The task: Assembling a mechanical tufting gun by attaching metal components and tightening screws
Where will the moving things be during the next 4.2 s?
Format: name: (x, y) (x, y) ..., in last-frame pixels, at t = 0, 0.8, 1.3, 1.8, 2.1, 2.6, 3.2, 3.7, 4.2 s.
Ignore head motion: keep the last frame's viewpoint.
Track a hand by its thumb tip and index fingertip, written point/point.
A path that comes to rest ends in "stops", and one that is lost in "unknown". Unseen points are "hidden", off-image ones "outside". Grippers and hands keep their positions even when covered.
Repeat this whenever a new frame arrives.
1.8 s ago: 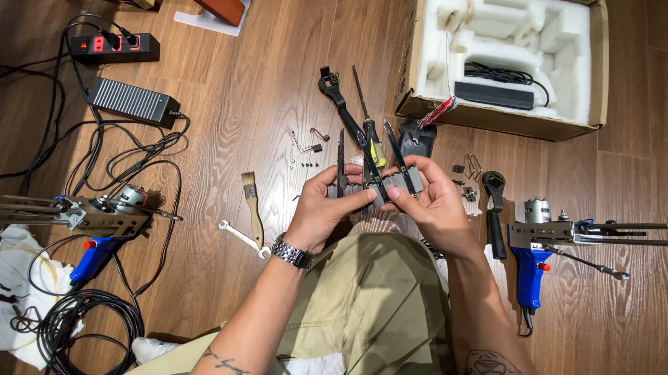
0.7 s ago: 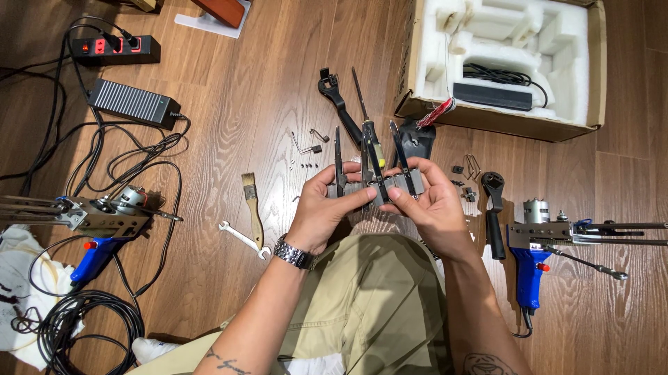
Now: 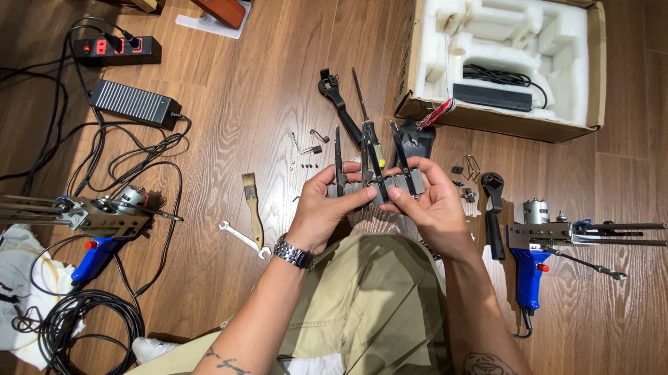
square metal block with black rod: (380, 187) (379, 187) (381, 182) (386, 175) (383, 173) stops
square metal block with black rod: (410, 182) (410, 183) (406, 198) hidden hidden hidden hidden hidden hidden
right hand: (394, 188)/(404, 161) (393, 189)/(403, 162) (394, 193)/(396, 183) (386, 211)/(383, 209) (386, 209)/(381, 208) (374, 204)/(374, 207) (372, 207)/(372, 207) (375, 208)/(376, 210) (376, 210)/(377, 211)

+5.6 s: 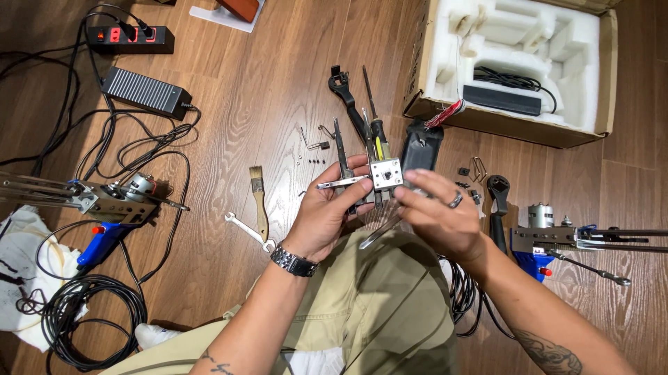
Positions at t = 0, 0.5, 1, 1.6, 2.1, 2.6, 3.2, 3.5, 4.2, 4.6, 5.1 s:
metal slider block with scissor blades: (344, 169) (349, 170) (348, 171) (347, 172) (347, 172) (353, 177) (362, 179) (364, 181) (356, 181) (357, 186) (358, 186)
metal slider block with scissor blades: (372, 160) (376, 165) (376, 165) (375, 165) (374, 165) (382, 170) (389, 175) (391, 178) (392, 187) stops
square metal block with black rod: (385, 174) (391, 181) (390, 182) (390, 182) (389, 183) (393, 193) (396, 198) (389, 210) (353, 228) (356, 250) (356, 252)
square metal block with black rod: hidden (431, 180) (420, 184) (418, 185) (419, 185) (418, 171) (409, 166) (413, 166) (416, 178) stops
left hand: (369, 183)/(365, 159) (375, 188)/(369, 161) (373, 191)/(368, 163) (368, 182)/(368, 161) (358, 177)/(365, 163) (363, 183)/(373, 169) (363, 184)/(363, 181) (361, 185)/(362, 187) (356, 184)/(358, 179) (372, 202)/(365, 186) (375, 203)/(366, 187)
right hand: (400, 209)/(397, 209) (410, 190)/(417, 155) (388, 203)/(394, 160) (384, 202)/(390, 161) (384, 204)/(389, 164) (403, 163)/(391, 153) (387, 165)/(376, 163) (392, 167)/(384, 164) (401, 163)/(390, 162) (389, 183)/(379, 163) (394, 188)/(380, 171)

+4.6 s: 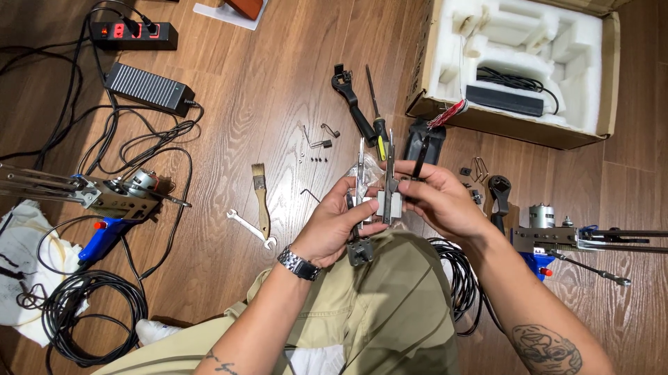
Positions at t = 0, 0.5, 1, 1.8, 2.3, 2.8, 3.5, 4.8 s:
metal slider block with scissor blades: (360, 185) (362, 186) (358, 179) (349, 178) (355, 180) (365, 183) (365, 176) (314, 176)
metal slider block with scissor blades: (389, 190) (393, 191) (387, 185) (381, 183) (388, 182) (453, 179) (448, 160) (439, 173)
square metal block with black rod: (359, 250) (359, 252) (357, 246) (362, 237) (368, 240) (376, 242) (380, 228) (328, 233)
square metal block with black rod: (415, 177) (417, 182) (409, 187) (403, 193) (412, 196) (462, 196) (443, 189) (471, 151)
left hand: (376, 202)/(368, 186) (378, 203)/(369, 187) (373, 196)/(364, 180) (361, 190)/(352, 176) (372, 193)/(360, 177) (379, 194)/(370, 181) (378, 181)/(369, 173) (327, 180)/(322, 175)
right hand: (393, 183)/(383, 164) (398, 189)/(385, 171) (408, 185)/(387, 158) (379, 210)/(395, 171) (382, 203)/(393, 172) (443, 188)/(451, 177) (438, 166)/(447, 166) (463, 153)/(470, 144)

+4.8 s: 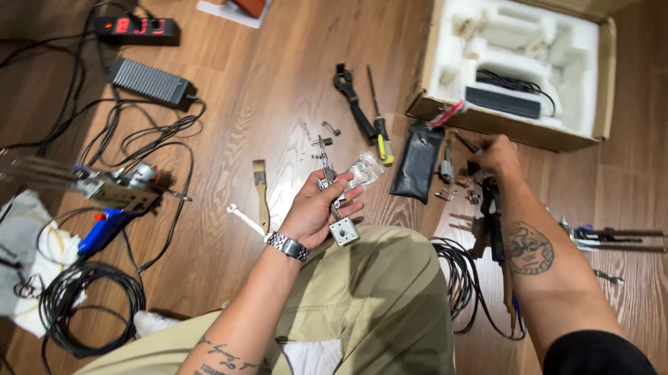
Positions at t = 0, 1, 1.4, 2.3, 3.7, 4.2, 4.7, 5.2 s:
metal slider block with scissor blades: (329, 175) (117, 225) (118, 215) (153, 211) (177, 214) (184, 207) (183, 206) (174, 206)
square metal block with black rod: (343, 230) (235, 250) (249, 239) (223, 258) (223, 258) (246, 239) (244, 238) (186, 217)
square metal block with black rod: (477, 155) (450, 186) stops
left hand: (342, 178)/(335, 174) (133, 228)/(126, 219) (116, 236)/(119, 211) (159, 226)/(144, 214) (190, 220)/(180, 208) (200, 222)/(185, 208) (200, 222)/(187, 210) (187, 222)/(174, 210)
right hand: (469, 157)/(476, 148) (239, 260)/(236, 236) (256, 246)/(262, 227) (163, 245)/(157, 206) (198, 239)/(184, 209) (253, 252)/(254, 230) (243, 250)/(251, 229) (195, 227)/(191, 195)

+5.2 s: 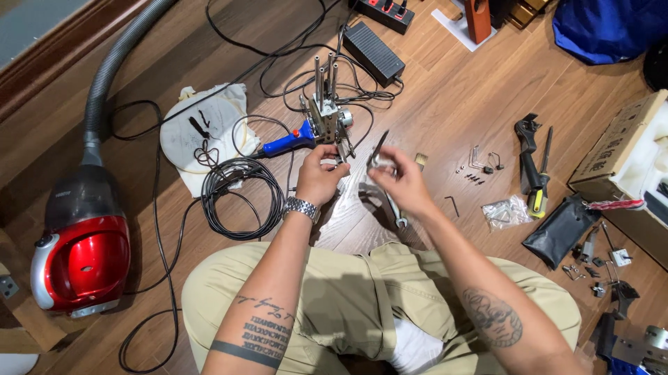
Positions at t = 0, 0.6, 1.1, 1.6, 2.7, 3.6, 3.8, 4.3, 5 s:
metal slider block with scissor blades: (343, 149) (347, 147) (346, 148) (348, 148) (351, 151) (351, 163) (353, 157) (351, 145) (313, 124)
square metal block with black rod: (374, 161) (350, 41) (334, 42) (336, 44) (357, 52) (387, 169) (388, 170) (388, 170) (392, 165)
left hand: (347, 167)/(338, 152) (353, 166)/(343, 149) (353, 166)/(344, 148) (354, 167)/(346, 150) (356, 169)/(346, 154) (354, 177)/(346, 159) (356, 164)/(352, 153) (344, 144)/(347, 150) (302, 127)/(310, 125)
right hand: (365, 174)/(374, 147) (351, 65)/(340, 27) (341, 65)/(330, 30) (342, 66)/(331, 32) (357, 67)/(354, 41) (384, 179)/(390, 165) (385, 178)/(392, 166) (387, 177)/(393, 161) (387, 167)/(389, 150)

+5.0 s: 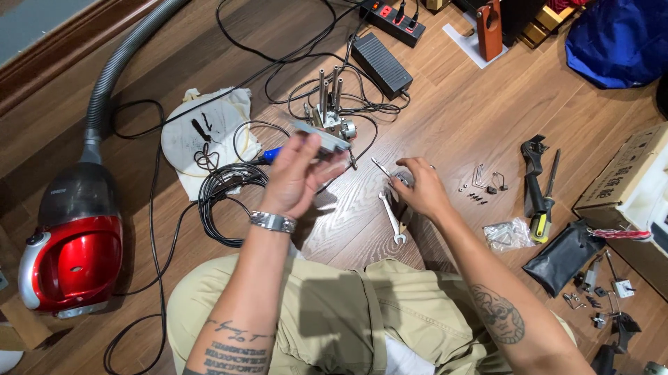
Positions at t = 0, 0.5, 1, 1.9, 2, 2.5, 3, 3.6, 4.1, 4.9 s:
metal slider block with scissor blades: (324, 136) (319, 55) (336, 60) (342, 70) (344, 74) (361, 89) (364, 76) (369, 123) (365, 98) (244, 113)
blue-handled tufting gun: (324, 123) (324, 123) (324, 123) (331, 140) (330, 143) (337, 161) (345, 152) (351, 184) (350, 161) (339, 150)
left hand: (312, 139)/(320, 136) (330, 84)/(317, 52) (344, 91)/(336, 58) (351, 97)/(331, 79) (353, 101)/(330, 85) (368, 108)/(342, 99) (373, 89)/(344, 81) (379, 143)/(349, 135) (376, 118)/(348, 107) (257, 119)/(258, 133)
right hand: (395, 181)/(398, 164) (390, 144)/(392, 127) (369, 139)/(368, 129) (305, 175)/(305, 172) (306, 181)/(303, 173) (321, 201)/(311, 195) (339, 190)/(330, 189) (349, 221)/(338, 219) (332, 200)/(321, 195) (326, 193)/(318, 191)

